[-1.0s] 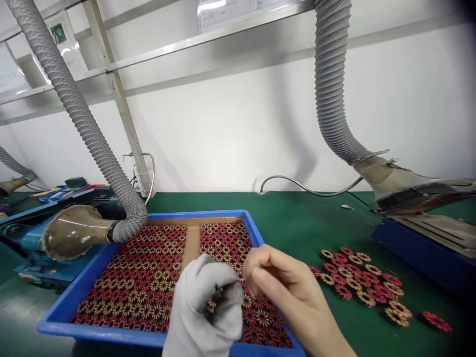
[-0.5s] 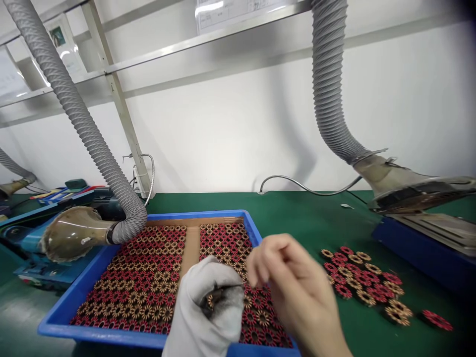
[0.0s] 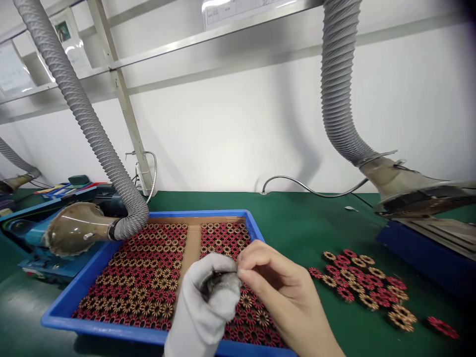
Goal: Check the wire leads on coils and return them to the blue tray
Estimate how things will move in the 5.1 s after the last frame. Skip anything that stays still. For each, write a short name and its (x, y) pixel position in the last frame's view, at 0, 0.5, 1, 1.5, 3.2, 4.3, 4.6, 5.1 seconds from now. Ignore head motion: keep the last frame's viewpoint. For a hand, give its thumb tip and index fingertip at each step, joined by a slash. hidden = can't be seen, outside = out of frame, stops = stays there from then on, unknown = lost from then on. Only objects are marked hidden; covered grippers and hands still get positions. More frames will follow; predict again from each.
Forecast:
copper-wound ring coil: (216, 284) (227, 265) (219, 272) (225, 266) (224, 279) (223, 269) stops
left hand: (233, 281)/(237, 282) (221, 260)/(228, 254) (208, 258)/(206, 250) (226, 275)/(229, 266) (197, 253)/(198, 253) (208, 265)/(214, 268) (191, 269)/(189, 249) (210, 265)/(219, 265)
right hand: (235, 271)/(234, 281) (221, 271)/(221, 252) (216, 269)/(208, 256) (223, 268)/(220, 251) (226, 273)/(218, 265) (223, 275)/(223, 260) (216, 279)/(219, 262) (213, 281)/(212, 259)

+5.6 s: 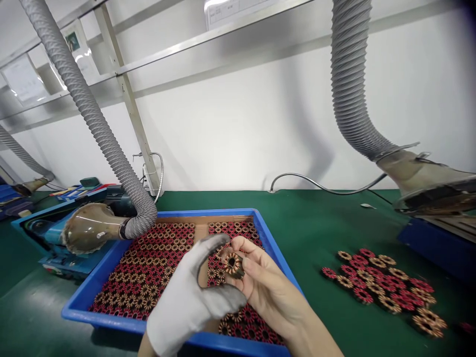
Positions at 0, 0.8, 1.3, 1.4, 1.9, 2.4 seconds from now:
copper-wound ring coil: (233, 264) (200, 287) (211, 309) (211, 310) stops
left hand: (238, 285)/(226, 240) (204, 297)/(200, 286) (205, 320)/(206, 308) (204, 320)/(206, 309) (170, 289)/(176, 281) (173, 326)/(186, 276)
right hand: (238, 259)/(231, 251) (329, 222)/(323, 239) (360, 220)/(346, 240) (358, 221)/(347, 239) (342, 222)/(334, 242) (326, 225)/(319, 247)

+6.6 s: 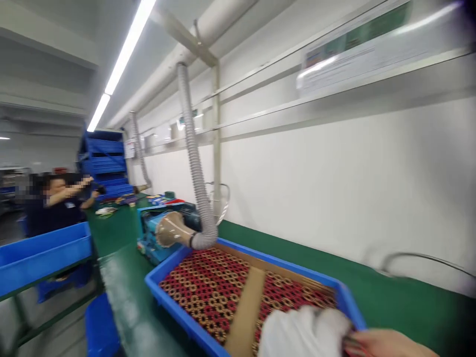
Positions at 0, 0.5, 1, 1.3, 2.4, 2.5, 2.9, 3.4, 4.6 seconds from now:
red-wound ring coil: hidden (360, 347) outside (372, 356) outside outside (362, 350) outside (373, 354)

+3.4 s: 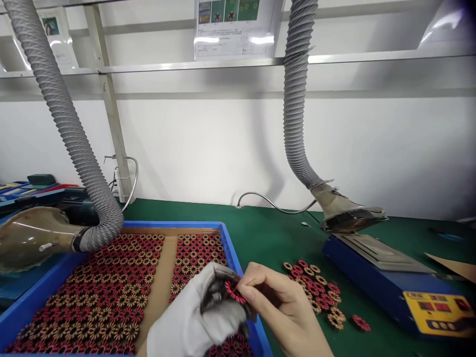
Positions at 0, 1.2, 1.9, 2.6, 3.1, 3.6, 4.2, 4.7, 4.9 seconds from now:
red-wound ring coil: (235, 292) (238, 289) (235, 286) (236, 289) (240, 293) (238, 294) (225, 286) (238, 297) (242, 291)
left hand: (251, 304)/(243, 285) (234, 284)/(241, 277) (234, 285)/(242, 279) (232, 287)/(243, 285) (238, 294)/(248, 294) (254, 315)/(248, 280) (244, 299)/(233, 283) (256, 319)/(241, 287) (252, 302)/(243, 282)
right hand: (235, 280)/(237, 303) (244, 280)/(242, 297) (246, 277)/(240, 297) (240, 280)/(241, 299) (256, 270)/(253, 286) (247, 286)/(236, 284) (246, 275)/(254, 296) (243, 288)/(244, 307) (245, 280)/(246, 304)

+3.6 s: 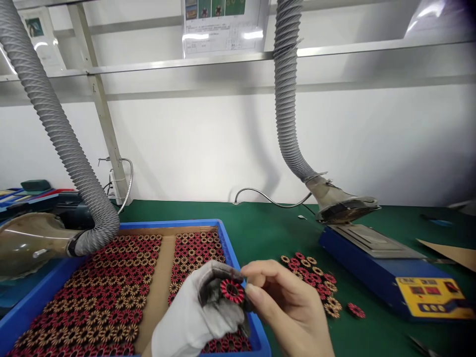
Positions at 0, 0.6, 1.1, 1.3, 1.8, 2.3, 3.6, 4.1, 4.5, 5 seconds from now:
red-wound ring coil: (232, 291) (218, 284) (233, 294) (236, 287) (237, 286) (234, 285) (216, 281) (229, 293) (232, 288) (233, 287)
left hand: (248, 310)/(241, 276) (236, 295)/(227, 280) (250, 315)/(236, 284) (245, 297)/(238, 278) (233, 279)/(243, 276) (227, 278)/(235, 280) (229, 285)/(221, 278) (234, 277)/(225, 281) (249, 302)/(234, 275) (234, 282)/(239, 278)
right hand: (239, 282)/(231, 281) (239, 272)/(249, 292) (237, 284)/(239, 303) (238, 277)/(240, 300) (239, 278)/(239, 293) (236, 279)/(243, 297) (240, 267)/(240, 283) (235, 283)/(232, 295) (237, 282)/(237, 299) (235, 278)/(235, 295)

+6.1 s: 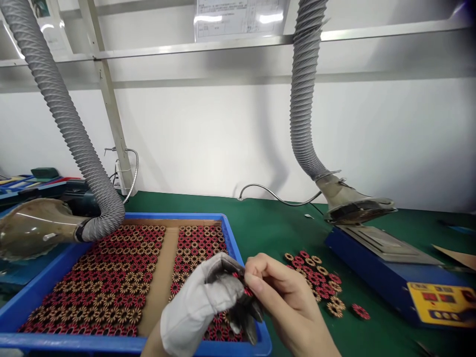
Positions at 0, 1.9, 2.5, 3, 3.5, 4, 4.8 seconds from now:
red-wound ring coil: (239, 283) (248, 297) (243, 291) (225, 296) (223, 302) (220, 300) (214, 296)
right hand: (244, 271)/(249, 295) (246, 286)/(229, 288) (237, 290)/(243, 295) (267, 273)/(268, 286) (252, 283)/(252, 294) (246, 283)/(240, 279) (242, 280)/(238, 275)

